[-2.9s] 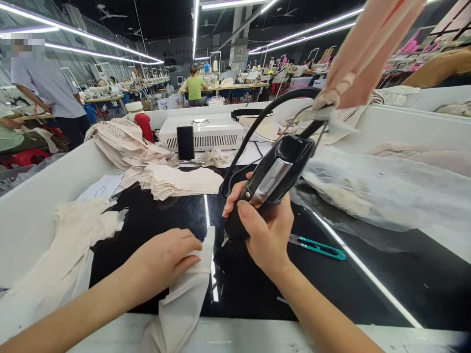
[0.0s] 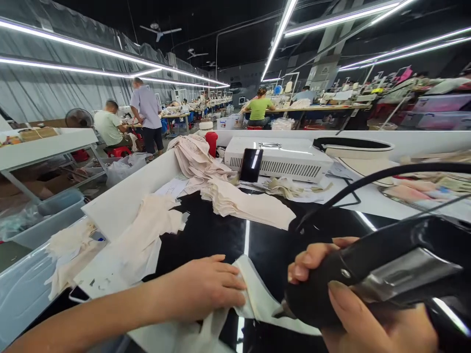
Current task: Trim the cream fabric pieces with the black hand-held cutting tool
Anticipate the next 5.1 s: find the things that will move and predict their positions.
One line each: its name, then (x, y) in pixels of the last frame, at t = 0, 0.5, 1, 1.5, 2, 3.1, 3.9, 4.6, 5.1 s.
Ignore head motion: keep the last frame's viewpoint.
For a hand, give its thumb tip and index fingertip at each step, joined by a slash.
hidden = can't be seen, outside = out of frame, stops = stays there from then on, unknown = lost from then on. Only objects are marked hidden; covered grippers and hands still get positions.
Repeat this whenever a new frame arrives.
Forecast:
black hand-held cutting tool: (386, 275) (411, 283) (457, 314) (337, 221) (334, 219) (345, 229) outside (362, 237) (386, 248)
cream fabric piece: (239, 299) (230, 309) (233, 318) (235, 322) (236, 320) (235, 319) (228, 323) (230, 332) (228, 335)
left hand: (233, 301)/(239, 307) (236, 268)/(245, 276) (234, 281)/(246, 281) (235, 282)/(248, 282) (235, 283)/(248, 280) (233, 282)/(247, 284) (244, 300)/(253, 302) stops
right hand: (319, 264)/(329, 246) (339, 284)/(346, 256) (355, 305)/(362, 267) (279, 222)/(297, 217) (271, 224)/(292, 217) (278, 230)/(300, 221) (372, 299)/(394, 268) (292, 242)/(310, 231) (305, 248)/(326, 239)

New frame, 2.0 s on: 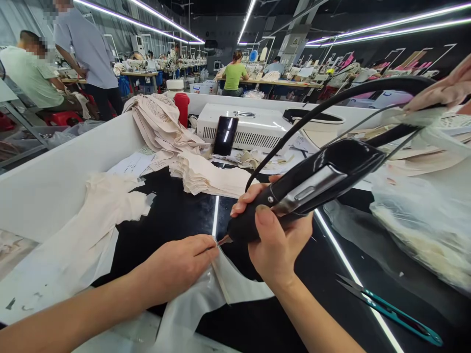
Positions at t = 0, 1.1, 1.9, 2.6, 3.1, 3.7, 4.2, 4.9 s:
black hand-held cutting tool: (308, 189) (320, 200) (466, 282) (343, 211) (363, 220) (462, 252) outside (402, 243)
cream fabric piece: (206, 291) (206, 291) (199, 297) (201, 305) (199, 309) (200, 304) (206, 252) (206, 251)
left hand: (206, 257)/(218, 252) (204, 257)/(217, 256) (214, 273)/(222, 271) (216, 275)/(226, 272) (214, 274)/(226, 271) (213, 275)/(222, 277) (232, 291)/(238, 291) (228, 289)/(242, 288)
right hand: (249, 203)/(271, 192) (256, 210)/(280, 197) (362, 287)/(376, 244) (276, 226)/(293, 209) (291, 232)/(308, 216) (351, 261)/(366, 227) (366, 280)/(386, 246) (321, 247)/(337, 235)

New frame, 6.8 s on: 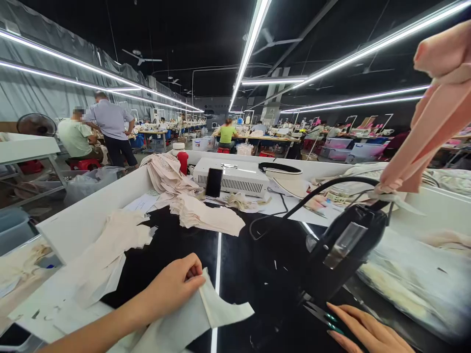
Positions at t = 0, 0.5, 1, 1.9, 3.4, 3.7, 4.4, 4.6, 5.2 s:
cream fabric piece: (191, 316) (181, 331) outside outside outside outside outside stops
teal thread snips: hidden hidden (224, 328) (205, 321) (203, 325) (203, 324) (203, 328) stops
left hand: (202, 278)/(198, 280) (208, 287)/(195, 285) (210, 302)/(202, 306) (209, 310)/(200, 319) (208, 312)/(199, 323) (207, 313)/(197, 325) (203, 315)/(196, 329) (202, 318)/(195, 331) (201, 322)/(192, 336)

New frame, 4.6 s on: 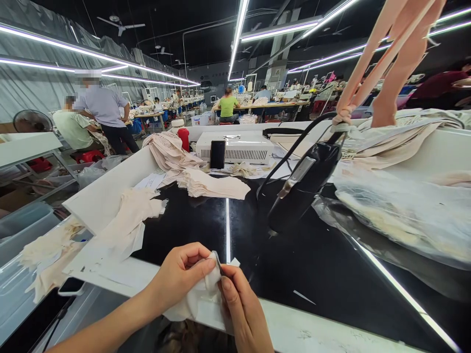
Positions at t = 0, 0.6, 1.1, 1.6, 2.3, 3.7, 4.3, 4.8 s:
cream fabric piece: (202, 296) (202, 297) (201, 296) (202, 298) (198, 299) (168, 307) (184, 317) (184, 327)
teal thread snips: (220, 270) (219, 271) (218, 269) (219, 271) (217, 276) (207, 287) (278, 298) (329, 305)
left hand: (218, 260)/(213, 271) (217, 263)/(211, 274) (217, 260)/(213, 272) (219, 262)/(215, 275) (216, 266)/(216, 277) (207, 291)/(206, 296) (207, 311)/(203, 315) (216, 303)/(202, 313)
right hand: (225, 276)/(212, 272) (224, 276)/(213, 273) (223, 275)/(211, 275) (223, 275)/(211, 274) (224, 280)/(211, 279) (217, 291)/(208, 301) unknown

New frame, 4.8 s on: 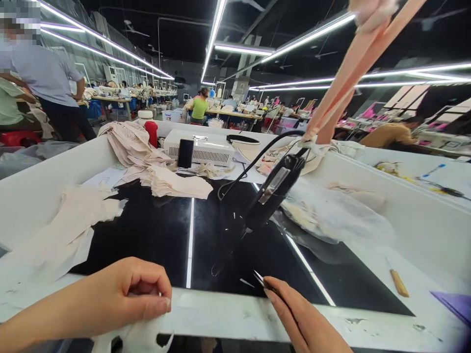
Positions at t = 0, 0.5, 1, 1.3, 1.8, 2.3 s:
cream fabric piece: (136, 336) (177, 287) (183, 257) (169, 246) (176, 210) (187, 177)
teal thread snips: (262, 281) (279, 269) (279, 269) (279, 269) hidden hidden
left hand: (172, 302)/(158, 315) (193, 254)/(179, 271) unknown
right hand: (268, 296)/(259, 277) (247, 284)/(240, 272) (185, 232)/(178, 238) (162, 225)/(161, 223) (181, 204)/(183, 205) (204, 170)/(206, 171)

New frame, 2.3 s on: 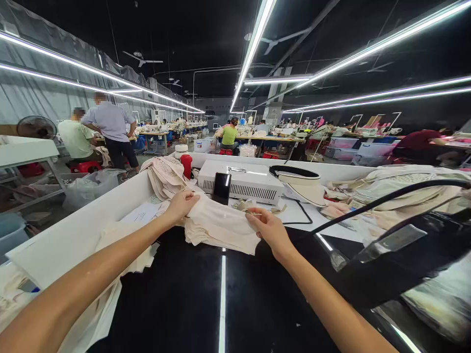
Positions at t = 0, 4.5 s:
cream fabric piece: (222, 220) (217, 233)
left hand: (201, 197)/(199, 201) (197, 304)/outside
right hand: (245, 212)/(245, 212) outside

